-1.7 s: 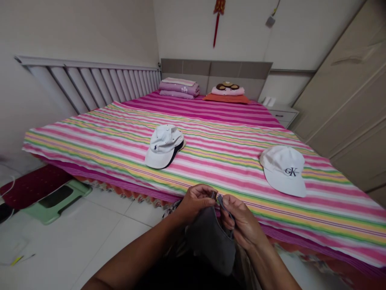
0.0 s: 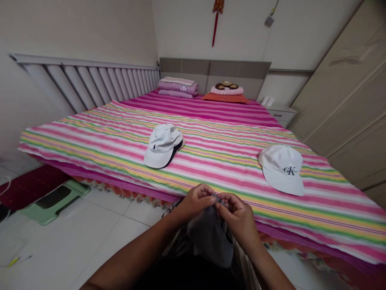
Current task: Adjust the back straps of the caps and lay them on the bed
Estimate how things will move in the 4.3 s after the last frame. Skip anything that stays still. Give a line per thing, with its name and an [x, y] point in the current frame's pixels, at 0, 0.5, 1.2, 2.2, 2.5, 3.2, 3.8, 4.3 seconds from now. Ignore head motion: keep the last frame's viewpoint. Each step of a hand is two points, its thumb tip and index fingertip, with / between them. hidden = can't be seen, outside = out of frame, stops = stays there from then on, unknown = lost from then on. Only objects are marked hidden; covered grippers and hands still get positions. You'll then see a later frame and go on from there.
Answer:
gray baseball cap: [210, 232] [210, 234] [212, 234] [217, 246] [217, 245] [218, 242] [218, 239] [217, 239]
left hand: [216, 200]/[215, 197] [219, 199]/[213, 200] [205, 192]/[201, 191] [211, 212]/[211, 210] [210, 211]/[210, 208] [214, 206]/[212, 205] [224, 212]/[225, 212] [225, 210]/[221, 210]
right hand: [215, 203]/[215, 197] [215, 205]/[214, 200] [225, 205]/[224, 217] [230, 222]/[226, 216] [231, 224]/[227, 216] [225, 213]/[224, 211] [231, 201]/[231, 208] [232, 201]/[238, 207]

